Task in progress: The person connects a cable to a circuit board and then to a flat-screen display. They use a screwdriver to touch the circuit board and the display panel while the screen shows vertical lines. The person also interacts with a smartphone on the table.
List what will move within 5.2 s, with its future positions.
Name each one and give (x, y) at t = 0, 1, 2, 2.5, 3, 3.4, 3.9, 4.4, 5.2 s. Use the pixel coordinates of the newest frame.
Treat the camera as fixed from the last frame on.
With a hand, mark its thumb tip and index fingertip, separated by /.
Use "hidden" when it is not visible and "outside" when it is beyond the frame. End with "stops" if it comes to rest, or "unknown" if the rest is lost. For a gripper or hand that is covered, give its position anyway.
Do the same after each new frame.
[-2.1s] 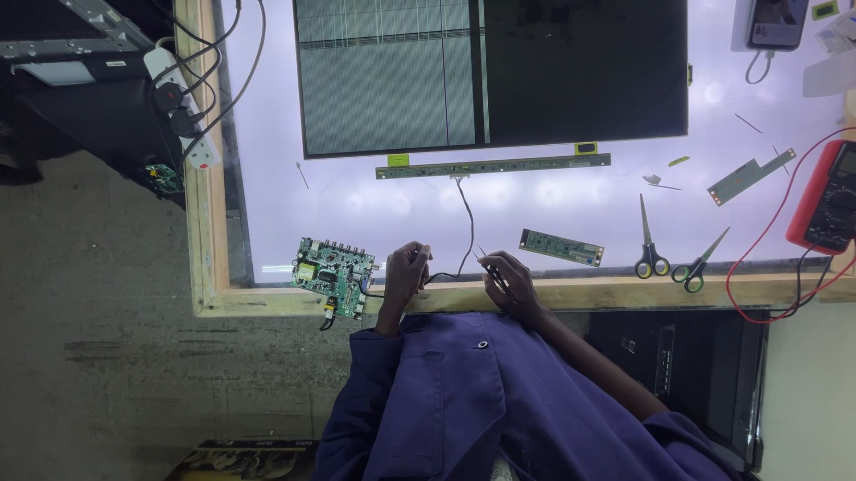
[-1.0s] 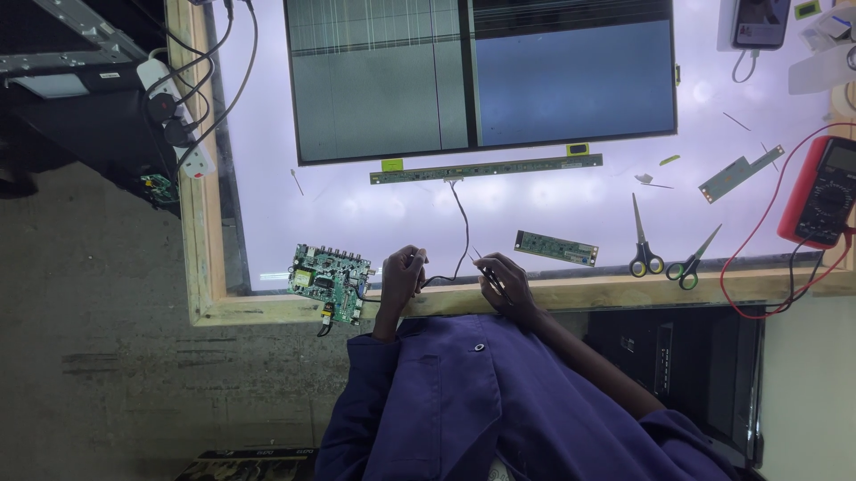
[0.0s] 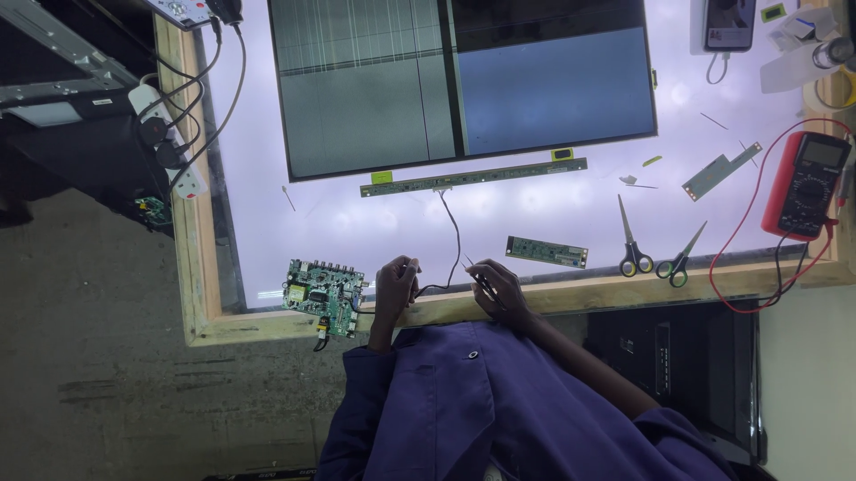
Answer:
black tweezers: (480, 279) (481, 277) (481, 278) (481, 277) (483, 276) (484, 278) (473, 288) (482, 275) (493, 258)
left hand: (415, 261)/(421, 274) (416, 261)/(421, 274) (416, 261)/(422, 273) (416, 261)/(422, 273) (417, 262)/(423, 274) (418, 261)/(423, 275) (460, 287)/(468, 266) (507, 311)/(526, 300) (490, 263)/(487, 265)
right hand: (472, 283)/(467, 272) (474, 283)/(468, 273) (475, 282)/(469, 273) (475, 282)/(469, 273) (475, 282)/(471, 273) (475, 283)/(471, 274) (462, 289)/(459, 281) (500, 304)/(494, 304) (647, 138)/(644, 127)

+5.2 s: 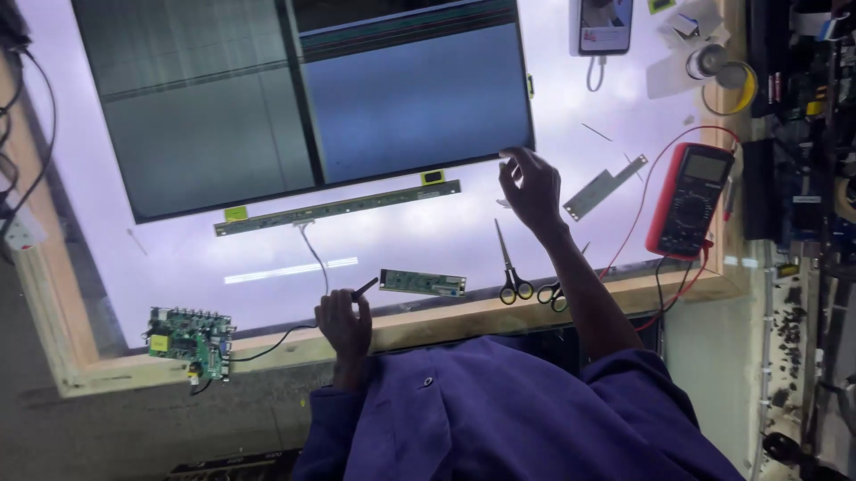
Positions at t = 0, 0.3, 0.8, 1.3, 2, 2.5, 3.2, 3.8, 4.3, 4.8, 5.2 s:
right hand: (504, 167)/(500, 156) (532, 113)/(536, 84) (530, 114)/(536, 86) (531, 113)/(537, 84) (528, 109)/(536, 76) (524, 112)/(533, 77) (520, 38)/(523, 15) outside outside outside outside

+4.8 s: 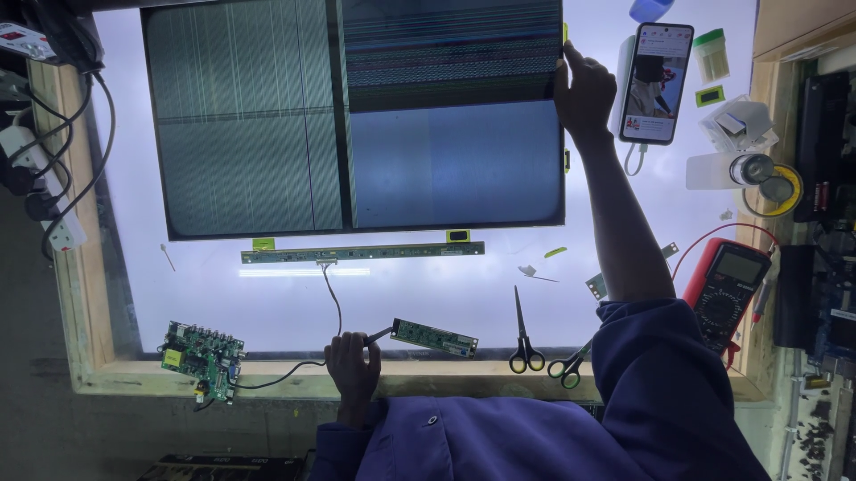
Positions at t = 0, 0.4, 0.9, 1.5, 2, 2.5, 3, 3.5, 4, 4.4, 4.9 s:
right hand: (559, 55)/(562, 44) (556, 52)/(564, 28) (558, 49)/(566, 24) (559, 55)/(564, 32) (556, 56)/(561, 36) (555, 56)/(568, 28) (552, 51)/(564, 26) (556, 51)/(565, 22) stops

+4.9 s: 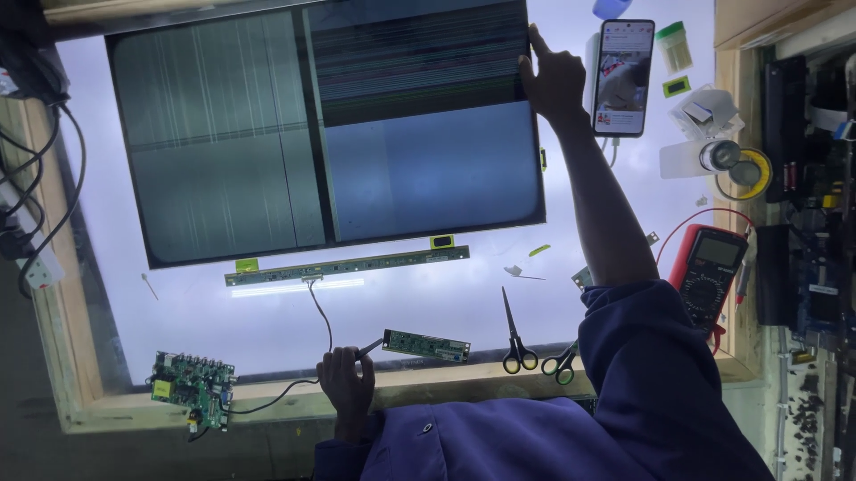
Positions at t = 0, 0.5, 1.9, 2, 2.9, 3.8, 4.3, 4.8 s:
right hand: (523, 53)/(532, 22) (522, 49)/(531, 20) (527, 79)/(534, 50) (539, 113)/(530, 88) (556, 174)/(548, 155) (563, 177)/(549, 165) (555, 171)/(550, 163) (555, 174)/(546, 165)

